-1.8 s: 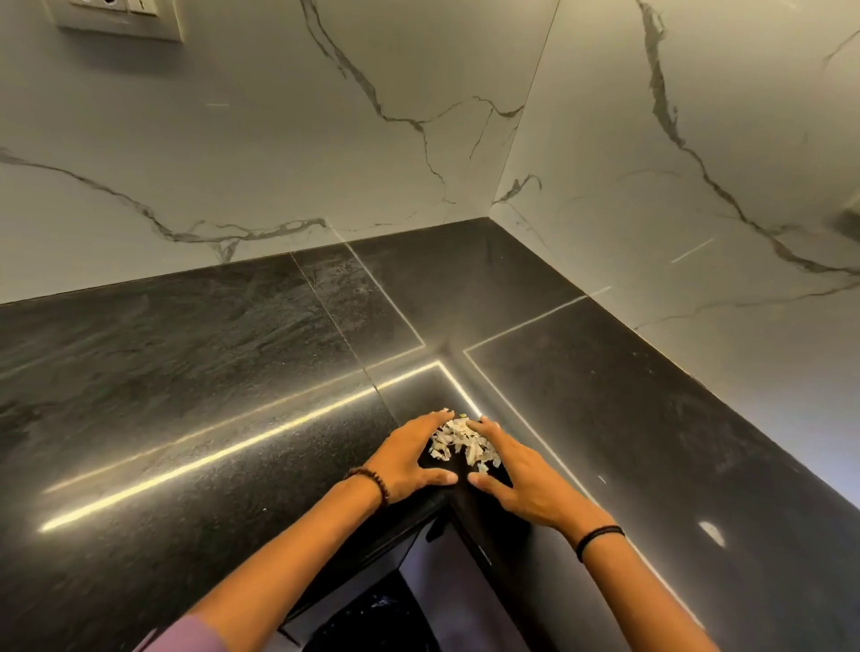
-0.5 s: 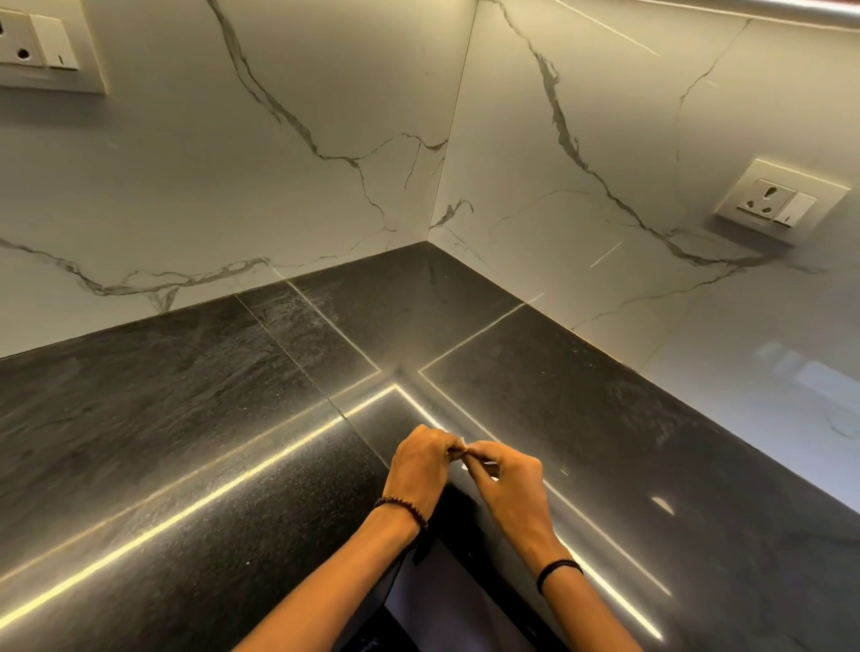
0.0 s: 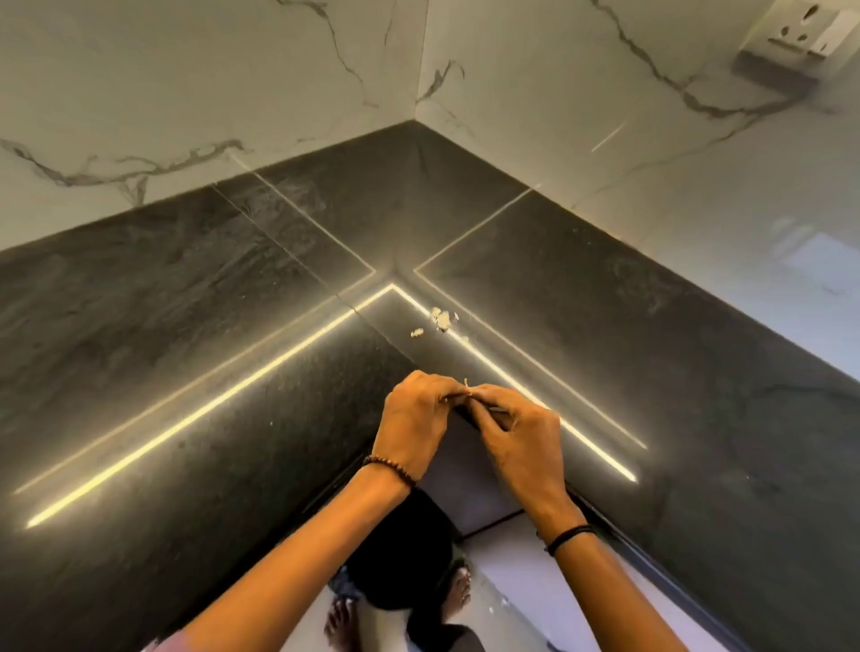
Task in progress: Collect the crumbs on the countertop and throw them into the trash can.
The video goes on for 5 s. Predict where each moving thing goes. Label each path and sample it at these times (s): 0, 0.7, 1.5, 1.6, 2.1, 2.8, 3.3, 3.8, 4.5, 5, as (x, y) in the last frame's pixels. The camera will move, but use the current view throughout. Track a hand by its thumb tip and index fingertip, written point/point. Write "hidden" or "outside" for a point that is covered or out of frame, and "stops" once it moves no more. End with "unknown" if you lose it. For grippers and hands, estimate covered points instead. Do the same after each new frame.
pile of white crumbs: (465, 389) (445, 530) (444, 405) (444, 391) (443, 321) (443, 321) (443, 321) (440, 317) (441, 327) (438, 328)
left hand: (456, 397)/(466, 392) (424, 541)/(435, 526) (401, 545)/(406, 535) (408, 542)/(409, 532) (431, 535)/(429, 516) (467, 426)/(470, 401) (431, 357)/(405, 328) (427, 315)/(416, 280) (430, 325)/(436, 292) (424, 334)/(426, 304)
right hand: (472, 404)/(467, 390) (449, 540)/(445, 532) (431, 535)/(423, 532) (427, 531)/(425, 530) (445, 531)/(440, 524) (478, 421)/(480, 409) (453, 370)/(485, 338) (438, 316)/(463, 284) (440, 348)/(447, 300) (436, 354)/(454, 317)

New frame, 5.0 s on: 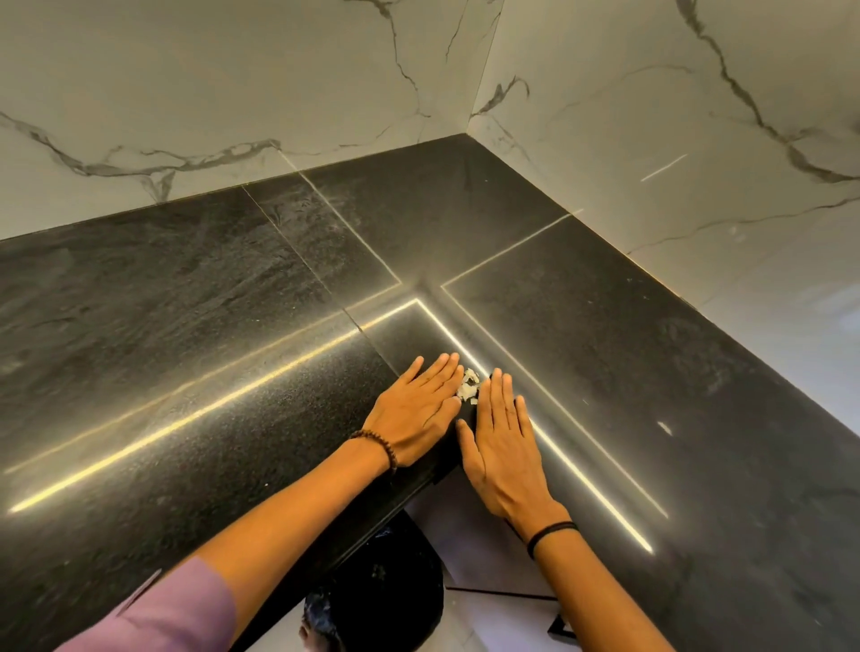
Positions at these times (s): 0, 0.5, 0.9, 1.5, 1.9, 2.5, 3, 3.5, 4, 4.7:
pile of white crumbs: (469, 387) hidden hidden hidden (463, 404) (463, 404) (463, 404) (463, 404) (463, 404) (445, 398)
left hand: (452, 394)/(458, 357) (437, 382)/(438, 334) (438, 383)/(436, 331) (435, 381)/(435, 331) (429, 383)/(427, 366) (479, 579)/(500, 546) (415, 599)/(423, 574) (390, 596)/(403, 579) (455, 566)/(464, 541) (432, 486)/(402, 396)
right hand: (464, 422)/(489, 377) (448, 402)/(437, 361) (456, 420)/(450, 403) (460, 410)/(461, 417) (483, 409)/(484, 406) (489, 570)/(481, 554) (431, 599)/(428, 609) (428, 590)/(419, 587) (468, 570)/(465, 546) (422, 426)/(471, 381)

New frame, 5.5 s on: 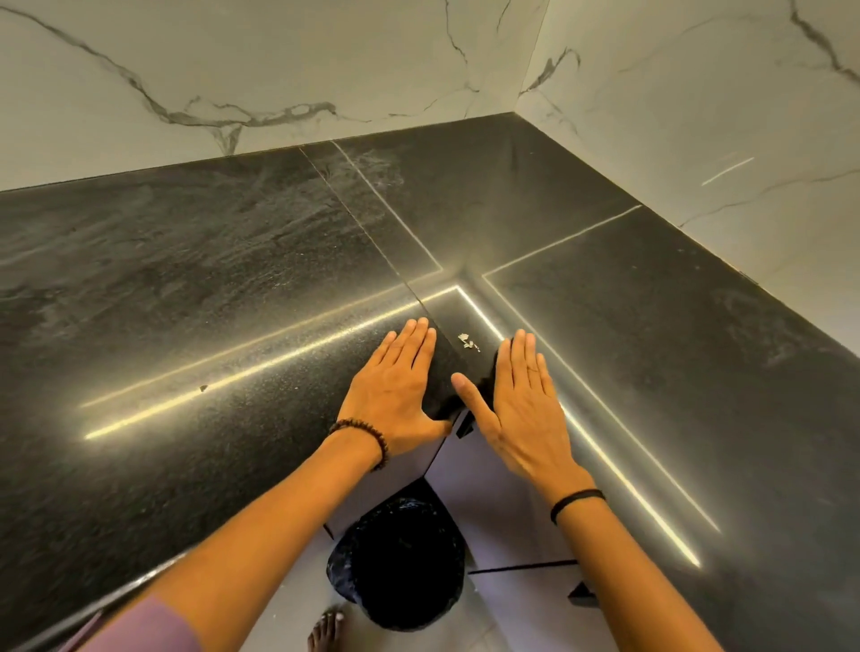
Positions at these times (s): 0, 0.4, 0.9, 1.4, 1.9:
left hand: (461, 413)/(432, 320) (455, 416)/(433, 322) (454, 418)/(432, 325) (455, 394)/(426, 316) (486, 418)/(501, 367)
right hand: (461, 379)/(509, 336) (453, 357)/(472, 321) (455, 342)/(463, 334) (472, 348)/(476, 355) (459, 494)/(459, 497)

